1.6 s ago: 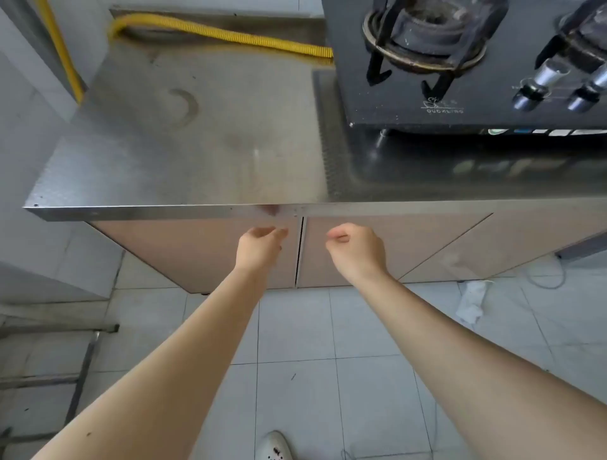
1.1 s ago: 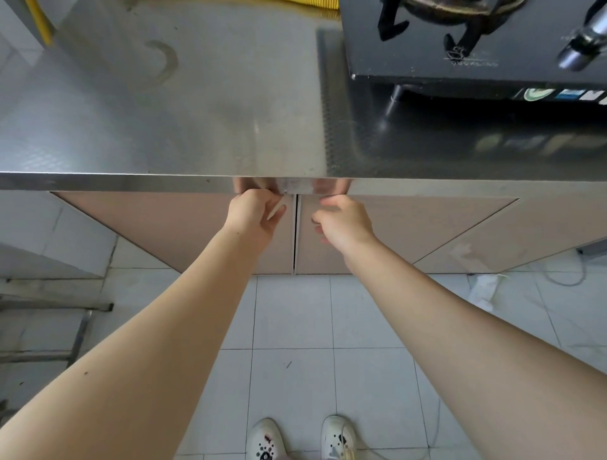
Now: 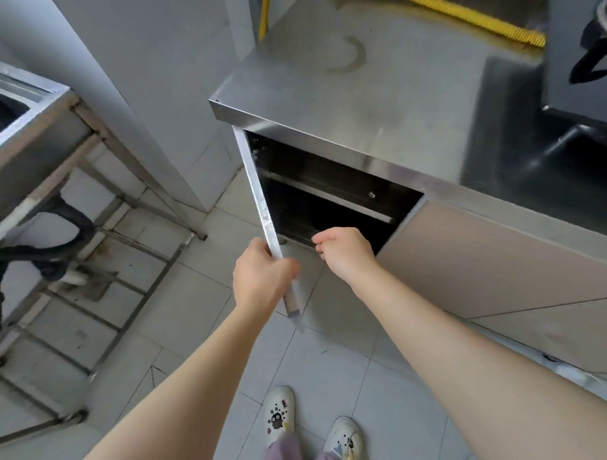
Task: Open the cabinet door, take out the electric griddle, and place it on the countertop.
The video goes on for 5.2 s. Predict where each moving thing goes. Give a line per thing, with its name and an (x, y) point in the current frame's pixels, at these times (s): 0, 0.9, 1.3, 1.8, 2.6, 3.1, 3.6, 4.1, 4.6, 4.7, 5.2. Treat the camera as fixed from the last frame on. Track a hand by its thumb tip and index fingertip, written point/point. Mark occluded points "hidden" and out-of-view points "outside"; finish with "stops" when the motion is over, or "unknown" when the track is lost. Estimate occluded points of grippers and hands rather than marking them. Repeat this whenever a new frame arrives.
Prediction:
beige metal cabinet door: (268, 228) (193, 235) stops
beige metal cabinet door: (469, 266) (469, 266) (469, 266) (481, 265) (501, 289) (517, 352) (559, 398) (573, 396) (555, 389) stops
left hand: (289, 269)/(277, 261) (277, 220)/(272, 186) (408, 223)/(399, 190) (435, 224)/(437, 195) (435, 271)/(431, 280) (485, 321)/(486, 326) (541, 338)/(532, 320) (512, 306)/(503, 290) (397, 242)/(386, 225) (368, 229)/(358, 213) (327, 213)/(323, 201)
right hand: (332, 246)/(311, 236) (367, 222)/(351, 210) (456, 238)/(441, 224) (515, 245)/(496, 225) (506, 262)/(493, 258) (560, 364)/(544, 350) outside outside (448, 265)/(438, 250) (417, 253)/(407, 240) (353, 235)/(350, 229)

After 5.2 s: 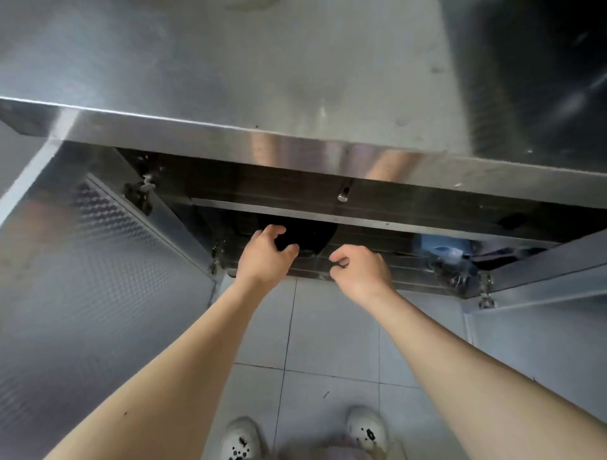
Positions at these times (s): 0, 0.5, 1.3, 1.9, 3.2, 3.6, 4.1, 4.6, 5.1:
round black electric griddle: (299, 235) (299, 235) (293, 221) (299, 218) (302, 283) (313, 329) (285, 343) (234, 195) outside
left hand: (294, 242)/(282, 224) (287, 229)/(276, 216) (267, 226)/(247, 221) (279, 226)/(255, 221) (280, 299)/(271, 305) (283, 360)/(273, 357) outside/(183, 427) unknown
right hand: (337, 263)/(329, 253) (321, 243)/(318, 234) (302, 220)/(310, 220) (308, 228)/(323, 232) (331, 318)/(332, 307) (362, 391)/(360, 375) outside unknown

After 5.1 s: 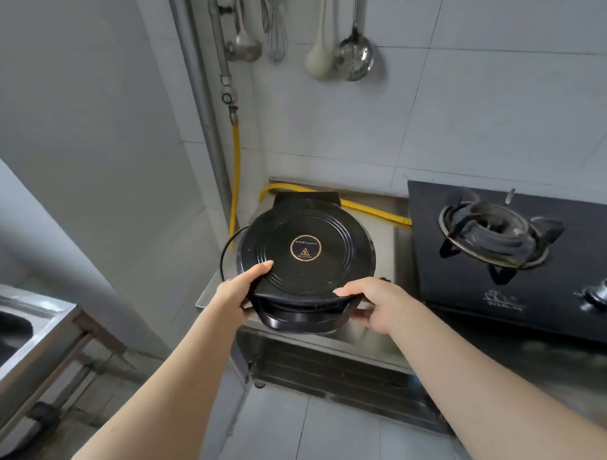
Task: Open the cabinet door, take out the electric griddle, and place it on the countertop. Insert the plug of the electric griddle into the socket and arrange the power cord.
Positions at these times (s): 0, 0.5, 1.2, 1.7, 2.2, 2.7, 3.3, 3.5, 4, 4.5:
round black electric griddle: (305, 260) (318, 254) (322, 253) stops
black power cord with plug: (224, 251) (224, 251) (265, 231) (335, 202) (314, 164) (323, 169) (356, 114) (350, 129) (356, 145) (345, 105)
left hand: (274, 265)/(262, 275) (297, 244)/(284, 257) (280, 228)/(254, 232) (314, 206)/(316, 207) (286, 146)/(287, 145) (295, 167)/(290, 148) (323, 118)/(323, 108) (332, 88)/(335, 83) (366, 47)/(366, 43) (378, 50)/(371, 51)
right hand: (334, 300)/(341, 291) (341, 271)/(347, 266) (353, 249)/(365, 254) (346, 162)/(348, 157) (360, 140)/(355, 146) (371, 138)/(365, 130) (399, 47)/(392, 39) (380, 57)/(373, 55) (378, 66)/(366, 72) outside

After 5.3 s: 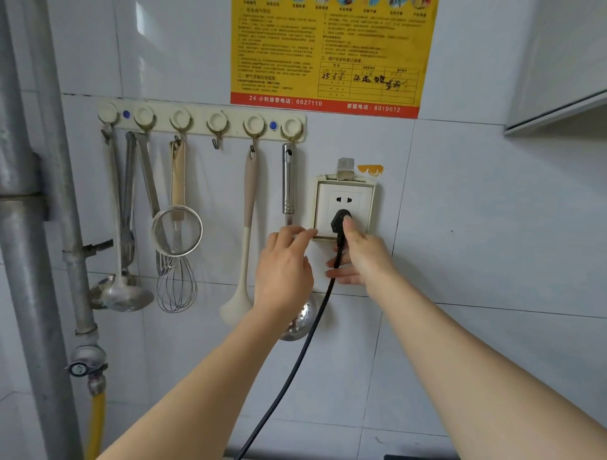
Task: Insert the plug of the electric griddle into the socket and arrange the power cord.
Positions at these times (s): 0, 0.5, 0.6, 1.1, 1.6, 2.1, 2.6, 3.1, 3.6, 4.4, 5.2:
black power cord with plug: (308, 341) (304, 339) (306, 339) (287, 374) (284, 382) (323, 404) (328, 408) (319, 396) (319, 396) (270, 378) (282, 383)
left hand: (296, 258)/(310, 229) (296, 259)/(313, 226) (296, 260)/(311, 228) (270, 294)/(282, 269) (205, 457)/(191, 457) outside outside outside outside outside outside
right hand: (345, 217)/(335, 250) (345, 214)/(360, 227) (345, 212)/(360, 227) (345, 213)/(353, 231) (246, 419)/(258, 451) (301, 421)/(299, 429) (293, 434)/(296, 440) outside outside (192, 436)/(203, 423) (232, 423)/(230, 427)

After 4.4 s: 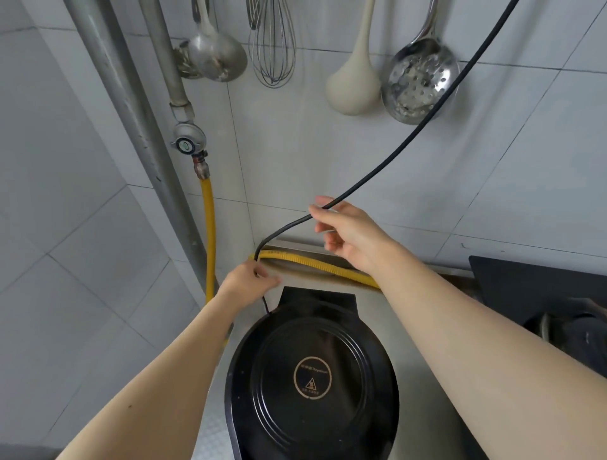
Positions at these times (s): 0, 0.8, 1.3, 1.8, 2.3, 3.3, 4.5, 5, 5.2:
round black electric griddle: (312, 379) (312, 379) (310, 382) (309, 384) (313, 358) (310, 346) stops
black power cord with plug: (375, 173) (390, 178) (385, 162) (385, 162) (385, 162) (390, 171) (412, 213) (425, 203) (435, 189)
left hand: (281, 274)/(267, 272) (301, 296)/(287, 277) (291, 325)/(270, 304) (286, 360)/(258, 341) (289, 326)/(264, 316) (267, 256)/(267, 228) (311, 264)/(296, 268) (309, 261)/(295, 267) (309, 261)/(300, 268)
right hand: (308, 210)/(312, 205) (338, 209)/(334, 213) (346, 274)/(349, 273) (358, 354)/(362, 328) (358, 312)/(359, 289) (311, 228)/(324, 207) (364, 253)/(359, 254) (353, 238)/(356, 237) (365, 216)/(365, 213)

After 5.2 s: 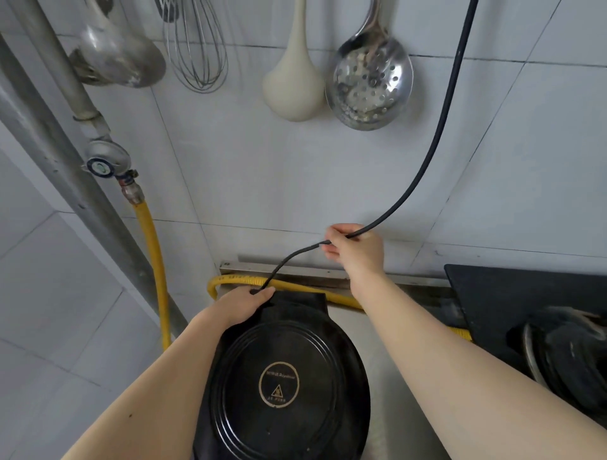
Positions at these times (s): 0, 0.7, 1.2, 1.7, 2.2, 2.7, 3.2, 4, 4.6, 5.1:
black power cord with plug: (403, 199) (388, 171) (375, 177) (352, 153) (342, 158) stops
left hand: (273, 285)/(266, 292) (274, 285)/(274, 294) (275, 279)/(273, 298) (273, 280)/(263, 280) (285, 291)/(275, 293) (289, 291)/(271, 296) (288, 283)/(266, 297) (284, 278)/(261, 291) (288, 272)/(277, 267) (331, 362)/(314, 329)
right hand: (330, 231)/(331, 229) (359, 211)/(357, 216) (337, 214)/(334, 225) (326, 240)/(330, 242) (306, 286)/(319, 286) (308, 300)/(312, 301) (310, 295)/(312, 288) (310, 289)/(309, 288) (345, 291)/(334, 289) (378, 364)/(364, 348)

